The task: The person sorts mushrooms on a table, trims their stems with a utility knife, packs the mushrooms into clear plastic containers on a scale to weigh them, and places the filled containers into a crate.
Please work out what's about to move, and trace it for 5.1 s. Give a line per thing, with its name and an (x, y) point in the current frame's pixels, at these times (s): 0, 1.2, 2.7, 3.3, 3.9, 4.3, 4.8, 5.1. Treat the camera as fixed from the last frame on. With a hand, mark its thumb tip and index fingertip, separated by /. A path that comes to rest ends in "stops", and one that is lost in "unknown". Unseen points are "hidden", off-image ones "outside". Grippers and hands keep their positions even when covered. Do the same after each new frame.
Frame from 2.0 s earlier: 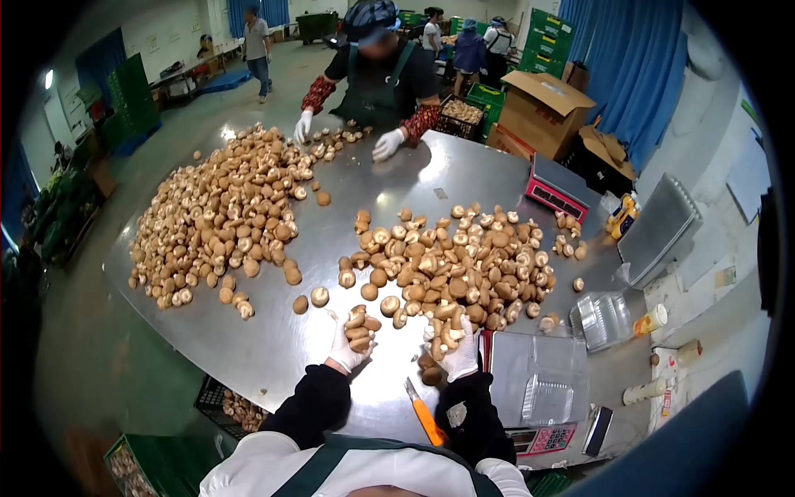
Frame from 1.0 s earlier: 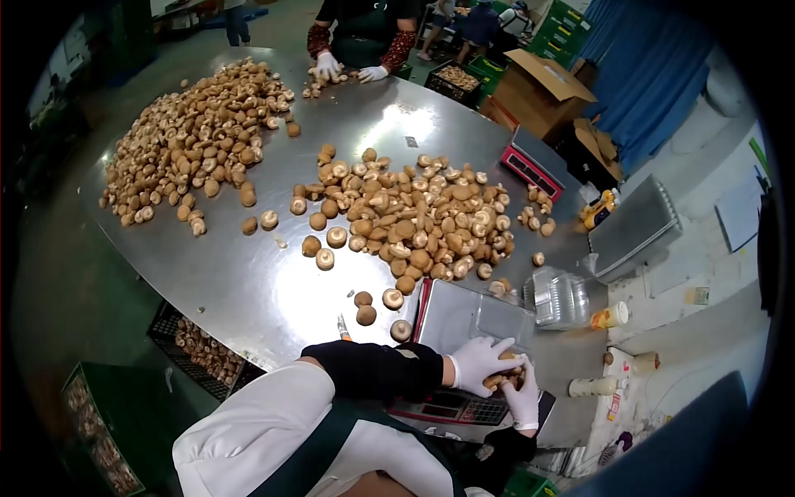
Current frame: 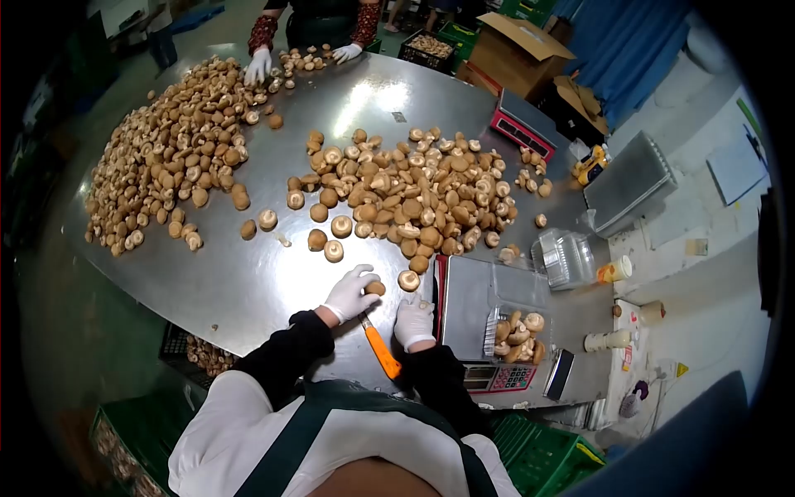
clear plastic clamshell container: (518, 331) (518, 331) (469, 365) (595, 434) (527, 491) hidden hidden hidden
left hand: (377, 298)/(377, 281) (480, 284)/(483, 270) (450, 344)/(474, 312) (498, 374)/(516, 335) (446, 291)/(450, 272) (423, 292)/(424, 270) (335, 293)/(323, 275) (296, 313)/(286, 301)
right hand: (404, 313)/(407, 303) (571, 355)/(573, 349) (513, 368)/(517, 363) (594, 458)/(595, 442) outside/(517, 496) (598, 445)/(600, 447) (559, 251)/(560, 250) (521, 235)/(524, 223)

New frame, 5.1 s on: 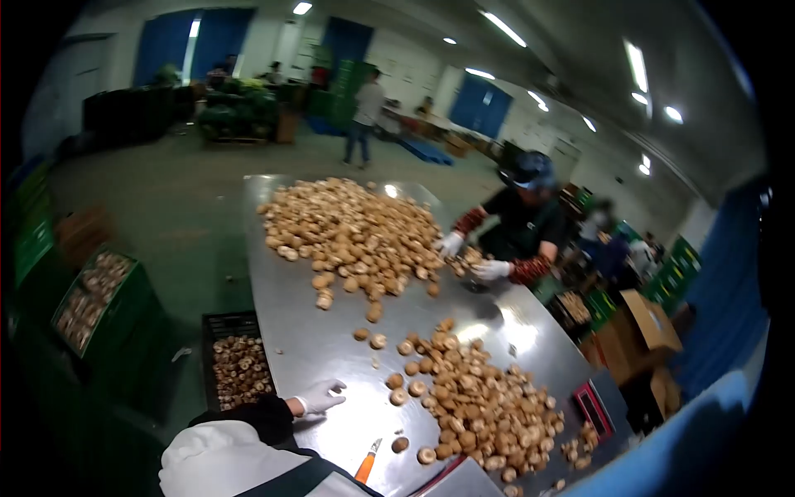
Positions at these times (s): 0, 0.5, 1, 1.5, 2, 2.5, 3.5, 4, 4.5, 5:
handful of brown mushrooms: hidden hidden hidden hidden (410, 350) (403, 381) (404, 404) (389, 372) (391, 387) (378, 360)
left hand: (345, 399)/(343, 389) (349, 400)/(349, 389) (353, 400)/(353, 389) (370, 350)/(375, 323) (408, 359)/(416, 344) (394, 391)/(409, 379) (400, 419)/(420, 420) (384, 380)/(401, 366) (386, 392)/(397, 385) (388, 367)/(391, 362)
right hand: (533, 468)/(542, 461) (444, 388)/(451, 377) (489, 446)/(501, 436) outside (424, 424)/(437, 422) (403, 408)/(425, 396) (397, 434)/(410, 424) (410, 410)/(421, 398) (396, 401)/(409, 386) (413, 408)/(430, 401)

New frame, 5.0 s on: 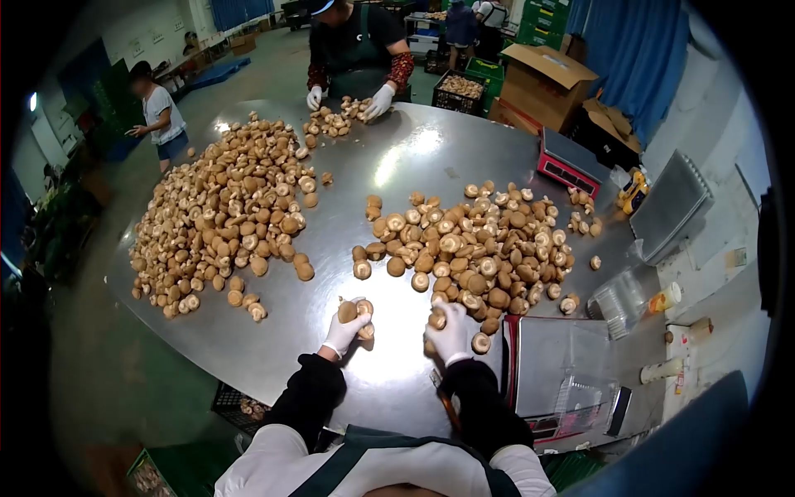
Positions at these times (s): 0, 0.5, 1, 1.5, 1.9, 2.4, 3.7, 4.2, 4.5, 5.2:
handful of brown mushrooms: (356, 318) (355, 351) (441, 356) (597, 391) (596, 394) hidden hidden hidden hidden hidden
handful of brown mushrooms: (437, 323) (434, 313) (524, 383) (611, 396) hidden hidden hidden hidden hidden hidden
few brown mushrooms: hidden hidden hidden hidden hidden hidden (334, 325) (385, 334) (449, 353) (599, 382)
few brown mushrooms: hidden hidden hidden hidden hidden hidden (490, 378) (601, 387) hidden hidden
left hand: (373, 317)/(368, 306) (348, 338)/(362, 341) (451, 344)/(455, 346) (580, 409)/(609, 385) (578, 411)/(609, 374) (556, 382)/(569, 350) (337, 317)/(323, 313) (395, 337)/(385, 321) (451, 362)/(443, 339) (594, 393)/(608, 366)
right hand: (431, 325)/(438, 305) (425, 314)/(435, 296) (528, 384)/(527, 359) (599, 407)/(617, 386) (606, 403)/(621, 380) (606, 391)/(615, 373) (481, 387)/(494, 362) (599, 399)/(612, 378) (572, 378)/(568, 375) (634, 395)/(641, 389)

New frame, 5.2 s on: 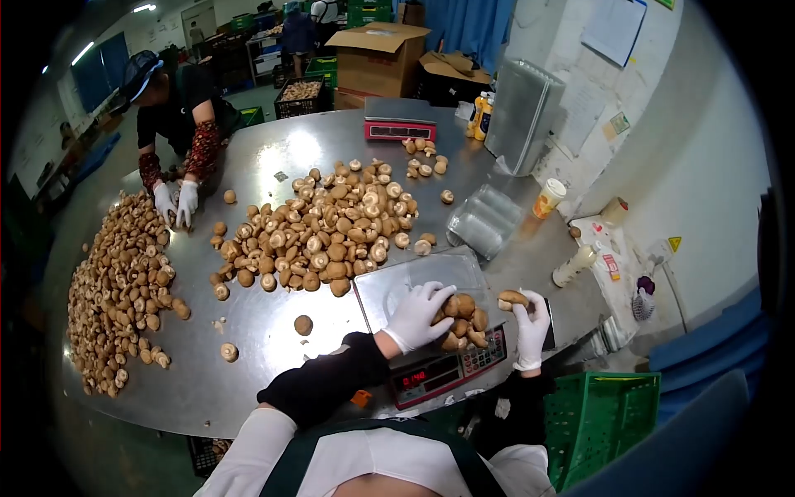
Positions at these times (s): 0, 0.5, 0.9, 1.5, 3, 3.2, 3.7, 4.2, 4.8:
clear plastic clamshell container: (457, 316) (457, 316) (457, 316) (457, 316) (457, 316) (450, 319) (446, 317) (431, 325) (410, 367)
brown mushroom: (512, 299) (391, 351) (182, 440) hidden hidden hidden hidden hidden hidden
left hand: (451, 321)/(451, 288) (392, 363)/(395, 330) (176, 436)/(172, 432) (214, 381)/(193, 369) (420, 334)/(421, 318) (399, 329)/(399, 316) (411, 341)/(409, 338) (388, 344)/(386, 340) (377, 360)/(374, 322)
right hand: (513, 306)/(519, 296) (405, 362)/(408, 338) (472, 315)/(471, 303) (294, 331)/(288, 321) (430, 315)/(423, 301) (490, 283)/(481, 277) (496, 270)/(488, 261) (466, 353)/(466, 348) (461, 354)/(460, 354)

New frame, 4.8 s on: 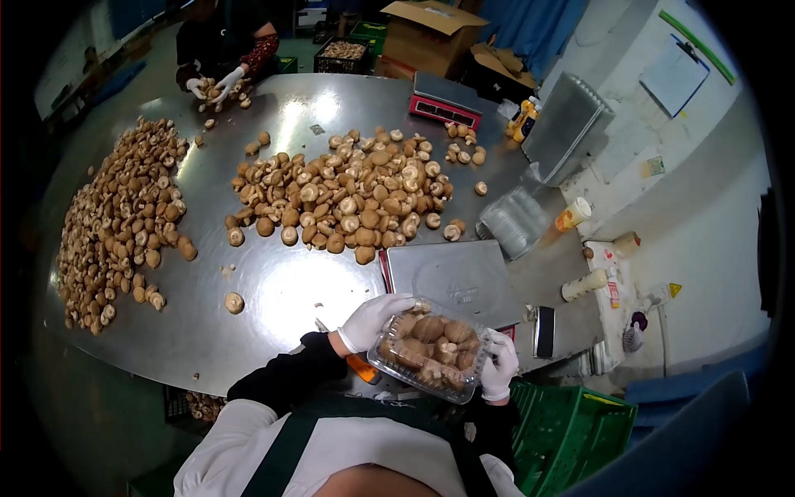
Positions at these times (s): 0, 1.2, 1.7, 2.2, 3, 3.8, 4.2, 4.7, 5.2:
clear plastic clamshell container: (430, 349) (526, 488) hidden hidden hidden hidden hidden hidden hidden
clear plastic clamshell container: hidden hidden hidden (513, 220) (481, 299) (473, 308) stops
left hand: (407, 338)/(416, 299) (416, 323)/(423, 298) (370, 320)/(367, 293) (300, 338)/(287, 323) (246, 315)/(224, 299) (229, 225)/(212, 215) (284, 237)/(277, 219) (270, 307)/(250, 259) (283, 279)/(285, 240)
right hand: (486, 346)/(486, 345) outside (575, 301)/(578, 295) (496, 231)/(498, 232) (480, 331)/(482, 317) (354, 212)/(368, 206) (327, 236)/(339, 220) (319, 297)/(337, 256) (292, 283)/(286, 239)

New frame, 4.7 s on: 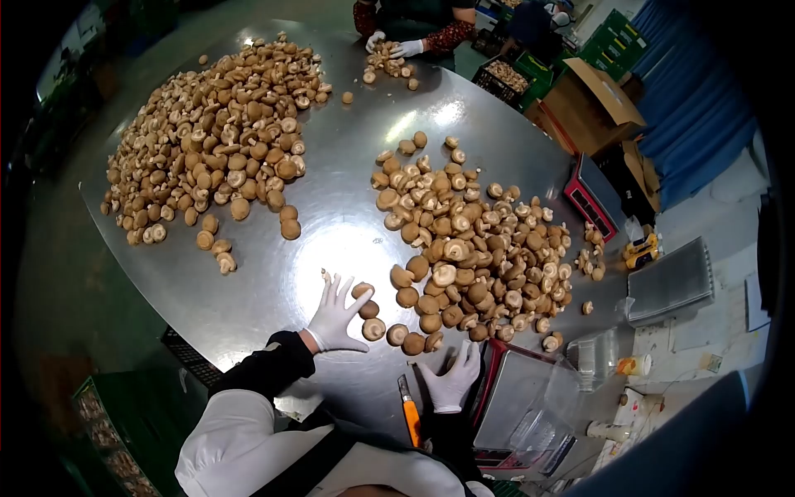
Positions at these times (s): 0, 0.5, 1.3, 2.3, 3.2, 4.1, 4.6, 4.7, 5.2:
handful of brown mushrooms: hidden (411, 311) (459, 363) hidden hidden hidden hidden hidden hidden
handful of brown mushrooms: hidden hidden (392, 269) (572, 443) hidden hidden hidden hidden hidden
left hand: (366, 349)/(371, 291) (393, 324)/(415, 284) (399, 285)/(399, 267) (558, 458)/(578, 448) (452, 356)/(454, 347) (528, 469)/(542, 455) (540, 439)/(554, 421) (540, 429)/(551, 412) (503, 395)/(509, 382)
right hand: (423, 364)/(467, 340) (400, 333)/(419, 287) (487, 345)/(457, 327) (569, 448)/(575, 437) (573, 458)/(584, 446) (536, 467)/(553, 451) (556, 456)/(566, 446) (547, 458)/(554, 450) (578, 483)/(578, 482)

